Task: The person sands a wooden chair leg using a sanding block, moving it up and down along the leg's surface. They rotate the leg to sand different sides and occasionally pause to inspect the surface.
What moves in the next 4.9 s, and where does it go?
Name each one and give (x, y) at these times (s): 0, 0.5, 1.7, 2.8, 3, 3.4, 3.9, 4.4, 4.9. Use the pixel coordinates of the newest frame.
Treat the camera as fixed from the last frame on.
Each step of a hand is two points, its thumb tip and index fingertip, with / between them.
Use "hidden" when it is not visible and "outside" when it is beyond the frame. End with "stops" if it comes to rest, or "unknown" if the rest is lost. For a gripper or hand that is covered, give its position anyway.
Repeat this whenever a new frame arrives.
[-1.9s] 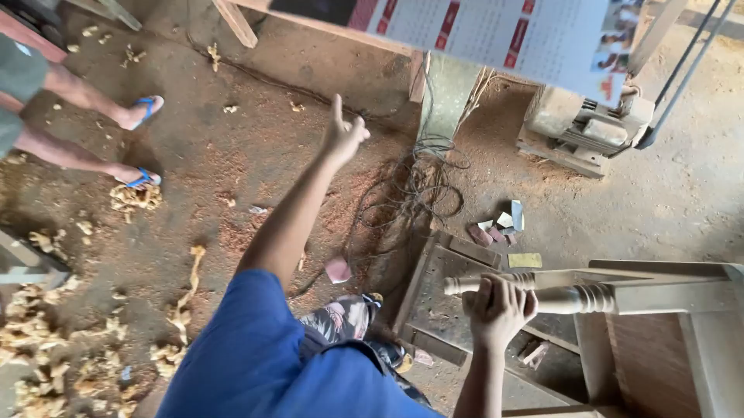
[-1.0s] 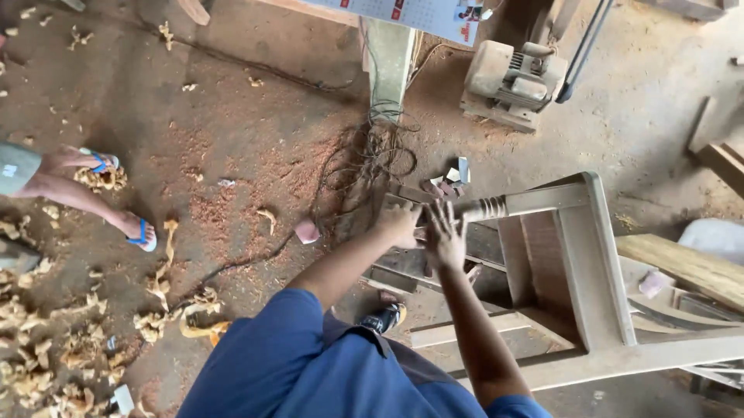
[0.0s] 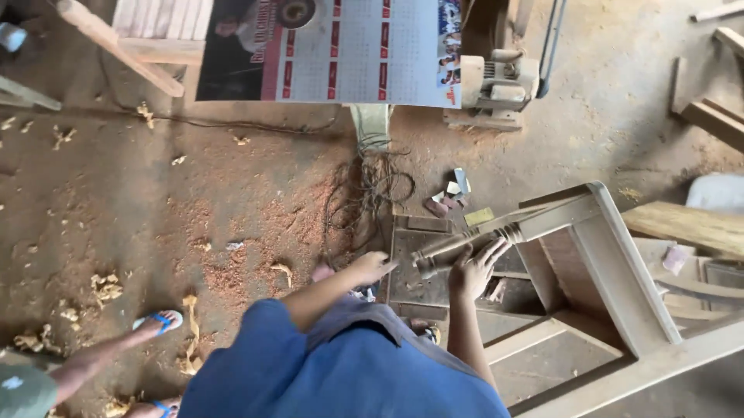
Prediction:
left hand: (400, 260)/(387, 262) (351, 322)/(352, 319) (453, 254)/(436, 263) (453, 271)/(443, 263) stops
right hand: (468, 244)/(499, 238) (481, 241)/(522, 242) (497, 249)/(509, 236) (511, 280)/(500, 239) (506, 245)/(496, 226) (518, 264)/(508, 234) (505, 242)/(494, 237) (490, 234)/(493, 232) (495, 251)/(490, 246)

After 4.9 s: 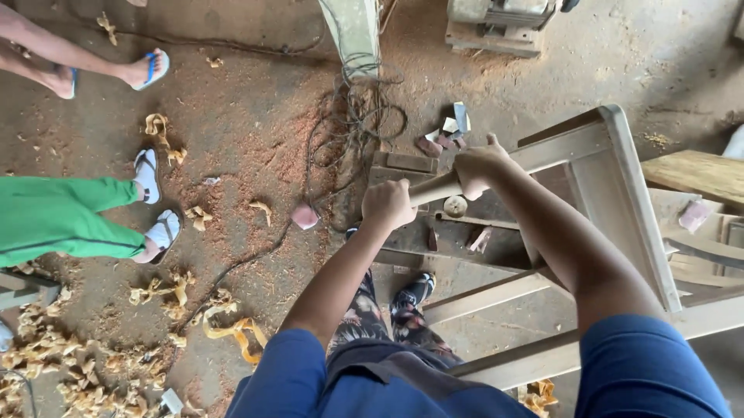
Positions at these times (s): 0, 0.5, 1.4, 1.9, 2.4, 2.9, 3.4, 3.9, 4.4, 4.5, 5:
left hand: (411, 209)/(404, 196) (408, 208)/(404, 200) (420, 203)/(413, 190) (419, 205)/(413, 201) (431, 206)/(420, 197) (432, 204)/(421, 197) (429, 205)/(416, 198) (419, 193)/(415, 195) (424, 200)/(418, 205) (426, 200)/(420, 202) (428, 200)/(427, 195)
right hand: (469, 190)/(464, 184) (461, 186)/(452, 159) (461, 168)/(457, 159) (459, 177)/(462, 168) (457, 184)/(456, 180) (466, 179)/(465, 166) (460, 173)/(459, 174) (458, 173)/(457, 171) (456, 176)/(459, 173) (453, 176)/(441, 154) (460, 197)/(451, 167)

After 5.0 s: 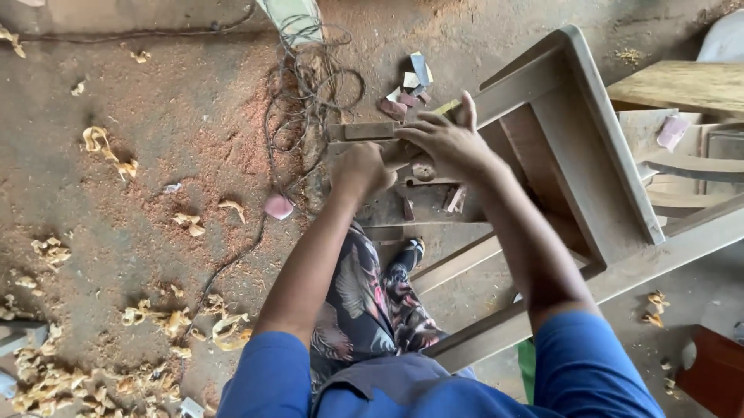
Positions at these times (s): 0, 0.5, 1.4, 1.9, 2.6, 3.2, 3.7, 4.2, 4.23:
worn dark red sandpaper piece: hidden (440, 122) (420, 137) hidden hidden hidden hidden hidden hidden
right hand: (414, 165)/(398, 134) (423, 138)/(442, 93) (419, 137)/(428, 155) (424, 129)/(420, 121) (419, 115)/(431, 140) (416, 111)/(434, 131) (422, 120)/(436, 126) (426, 127)/(426, 127) (422, 125)/(423, 131)

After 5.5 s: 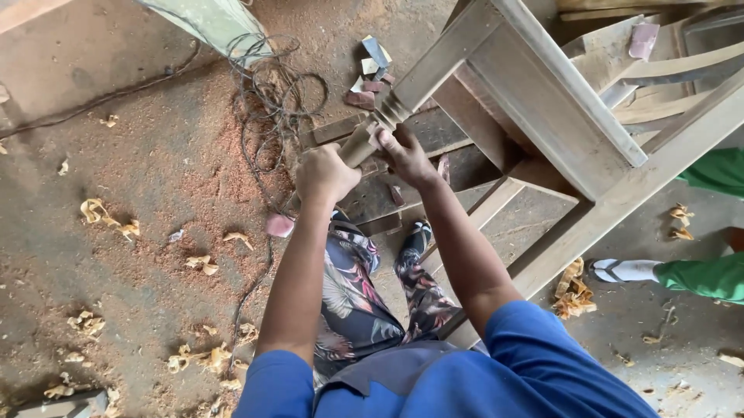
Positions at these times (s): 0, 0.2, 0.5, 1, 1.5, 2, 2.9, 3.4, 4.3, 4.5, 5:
worn dark red sandpaper piece: (382, 130) (386, 135) (404, 141) (433, 149) (428, 154) (454, 152) (375, 125) hidden hidden (404, 162) (404, 162)
left hand: (355, 168)/(344, 163) (353, 166)/(340, 160) (339, 162)/(342, 159) (384, 138)/(369, 123) (395, 134)/(375, 120) (392, 144)/(381, 141) (354, 174)/(347, 169) (351, 160)/(340, 157) (365, 157)/(345, 153) (367, 154)/(346, 148) (363, 156)/(346, 147)
right hand: (374, 119)/(373, 119) (382, 133)/(376, 122) (361, 113)/(362, 119) (437, 150)/(431, 146) (422, 159)/(421, 153) (442, 151)/(443, 143) (371, 124)/(374, 116) (423, 174)/(418, 179) (388, 171)/(390, 168) (361, 171)/(366, 165) (361, 171)/(369, 164)

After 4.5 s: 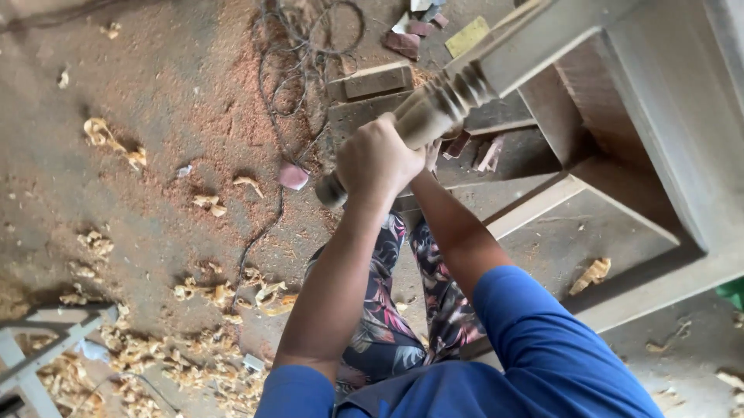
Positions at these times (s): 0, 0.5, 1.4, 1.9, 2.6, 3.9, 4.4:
folded reddish-brown sandpaper with pale backing: (489, 152) (489, 152) (479, 153) (513, 170) hidden (550, 152) (572, 142)
left hand: (425, 147)/(398, 132) (419, 147)/(397, 130) (413, 147)/(398, 130) (528, 190)/(503, 145) (465, 178)/(468, 159) (533, 120)/(529, 108) (555, 158)/(567, 97)
right hand: (399, 144)/(405, 138) (400, 145)/(410, 138) (489, 152)/(492, 147) (515, 150)/(518, 140) (486, 144)/(495, 146) (558, 166)/(577, 137) (614, 125)/(595, 138)

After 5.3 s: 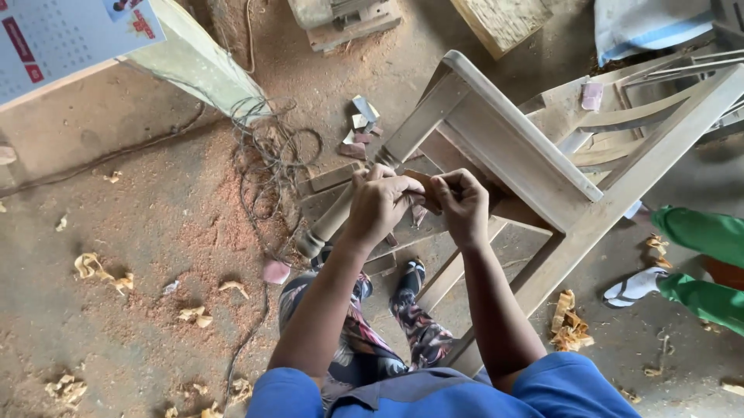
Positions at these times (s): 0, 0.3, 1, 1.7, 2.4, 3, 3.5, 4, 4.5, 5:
folded reddish-brown sandpaper with pale backing: (421, 189) (423, 189) (418, 199) (388, 158) (388, 159) (382, 150) (381, 152) (401, 174) (376, 147) (382, 163)
left hand: (422, 193)/(421, 191) (420, 194)/(413, 186) (412, 187)/(416, 182) (374, 194)/(362, 189) (360, 199)/(360, 193) (365, 202)/(359, 191) (369, 200)/(362, 192) (367, 195)/(360, 191) (358, 198)/(356, 192) (369, 198)/(360, 189)
right hand: (433, 179)/(432, 181) (437, 182)/(437, 184) (427, 195)/(427, 189) (384, 157)/(399, 160) (386, 161)/(396, 165) (384, 153)/(389, 149) (377, 152)/(386, 150) (405, 181)/(412, 177) (375, 150)/(399, 130) (383, 172)/(383, 155)

